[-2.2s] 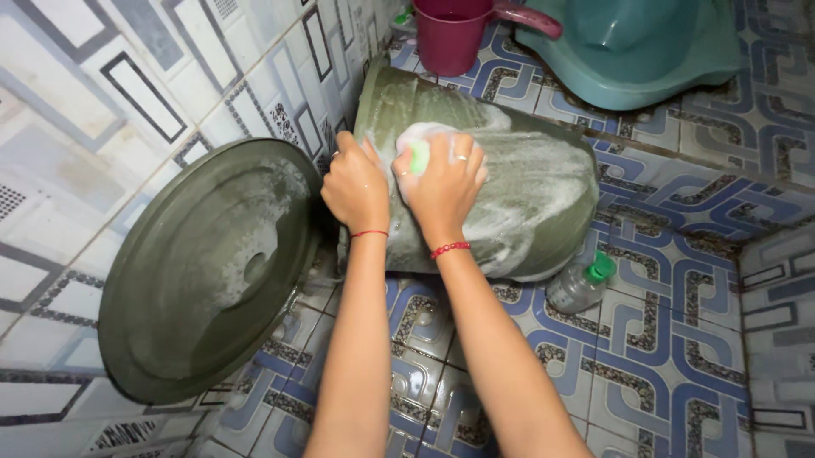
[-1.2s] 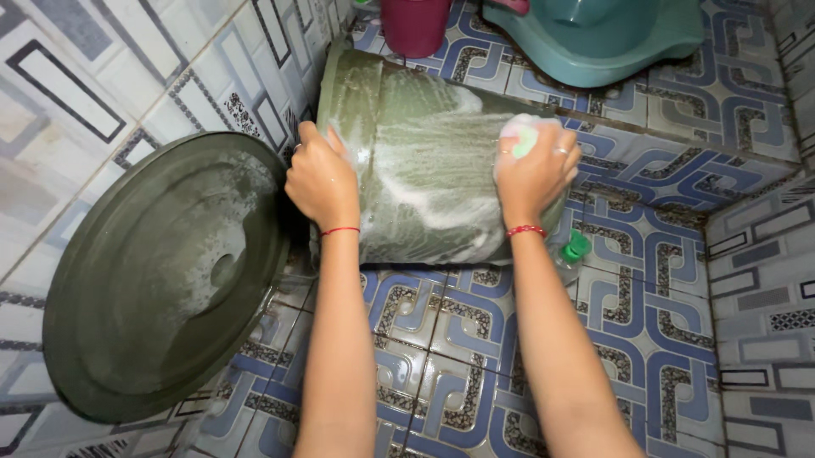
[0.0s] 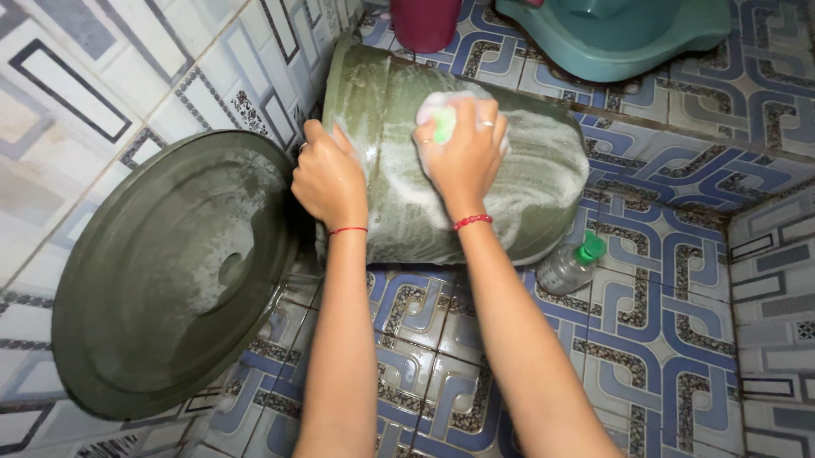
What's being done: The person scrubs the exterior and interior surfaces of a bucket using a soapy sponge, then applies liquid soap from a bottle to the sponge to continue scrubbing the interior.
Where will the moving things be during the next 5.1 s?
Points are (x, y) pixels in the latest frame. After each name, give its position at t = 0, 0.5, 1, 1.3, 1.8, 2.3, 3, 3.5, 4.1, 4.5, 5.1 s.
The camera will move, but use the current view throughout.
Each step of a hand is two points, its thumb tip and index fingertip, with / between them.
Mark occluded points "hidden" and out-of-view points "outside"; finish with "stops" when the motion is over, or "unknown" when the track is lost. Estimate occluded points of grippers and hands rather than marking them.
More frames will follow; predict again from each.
soapy green sponge: (442, 122) (404, 138) (474, 134) (530, 135) (566, 124) (507, 98) (389, 142) (414, 162) (550, 138) (574, 169) (469, 204)
right hand: (428, 124)/(450, 107) (391, 138)/(413, 122) (459, 137)/(481, 121) (513, 136)/(541, 124) (553, 122)/(580, 112) (493, 97)/(513, 88) (379, 141)/(394, 125) (403, 165)/(421, 148) (536, 139)/(564, 126) (560, 170)/(589, 161) (451, 208)/(478, 196)

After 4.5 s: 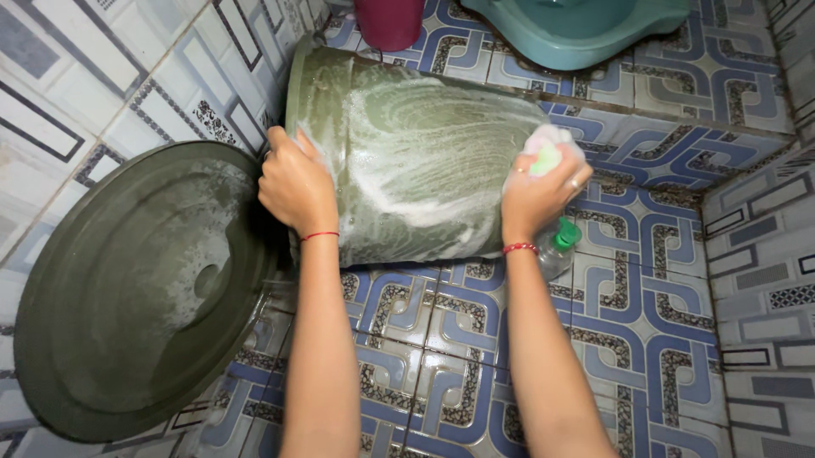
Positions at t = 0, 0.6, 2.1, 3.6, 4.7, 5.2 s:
large olive green bucket: (418, 160) (422, 161) (424, 162) (414, 183) (365, 168) (372, 169)
soapy green sponge: (546, 155) (446, 197) (505, 104) (378, 156) (415, 134) (440, 95)
left hand: (299, 131)/(283, 145) (300, 130)/(286, 146) (299, 132)/(284, 147) (302, 180)/(293, 191) (365, 217)/(336, 197) (405, 220)/(379, 201)
right hand: (534, 158)/(560, 146) (428, 202)/(454, 188) (493, 105)/(512, 91) (368, 164)/(383, 143) (430, 93)/(435, 96) (404, 103)/(432, 61)

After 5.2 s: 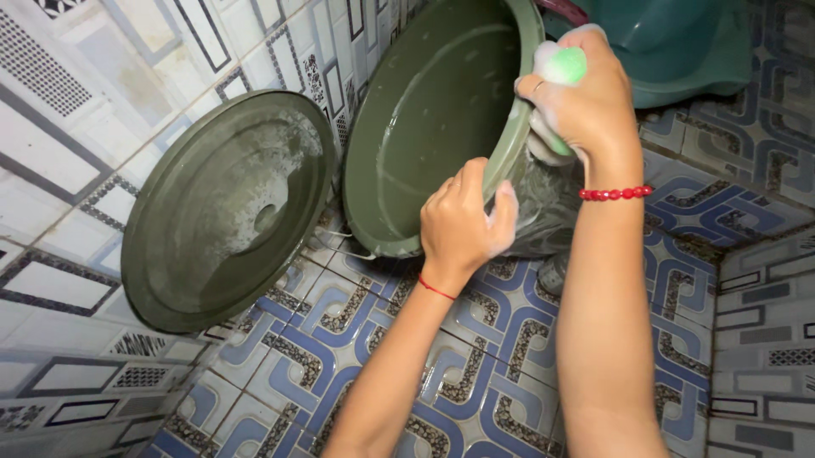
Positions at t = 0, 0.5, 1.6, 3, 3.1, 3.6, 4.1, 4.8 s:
large olive green bucket: (481, 134) (482, 142) (466, 146) (498, 158) (495, 155) (484, 144) (480, 133) (462, 89)
soapy green sponge: (558, 87) (565, 90) (638, 176) (487, 236) (481, 238) (458, 213) (452, 160) (468, 97)
left hand: (504, 183)/(485, 160) (467, 162)/(458, 170) (325, 117)/(317, 145) (394, 101)/(376, 79) (392, 99)/(374, 77) (384, 71)/(365, 56) (369, 65)/(358, 12) (380, 51)/(373, 10)
right hand: (524, 85)/(559, 55) (528, 101)/(562, 76) (602, 167)/(626, 150) (465, 246)/(481, 218) (468, 254)/(469, 227) (455, 227)/(461, 195) (454, 158)/(475, 142) (459, 101)/(481, 90)

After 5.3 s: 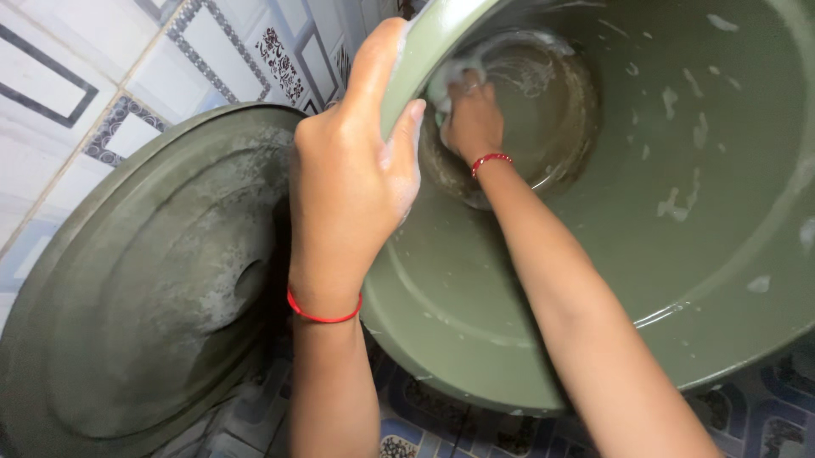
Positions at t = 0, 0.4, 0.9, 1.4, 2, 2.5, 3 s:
large olive green bucket: (560, 172) (575, 188) (566, 186) (559, 177) (545, 164) (567, 182) (586, 196)
soapy green sponge: (453, 87) (447, 180) (438, 176) (448, 103) (478, 62) (438, 161) (475, 208)
left hand: (414, 103)/(394, 26) (402, 97)/(377, 12) (404, 108)/(381, 23) (392, 93)/(360, 13) (398, 89)/(364, 12) (396, 95)/(363, 5) (389, 105)/(343, 27)
right hand: (455, 118)/(450, 89) (463, 193)/(451, 187) (448, 181)/(446, 180) (470, 96)/(468, 68) (505, 58)/(512, 39) (449, 155)/(442, 154) (490, 214)/(483, 209)

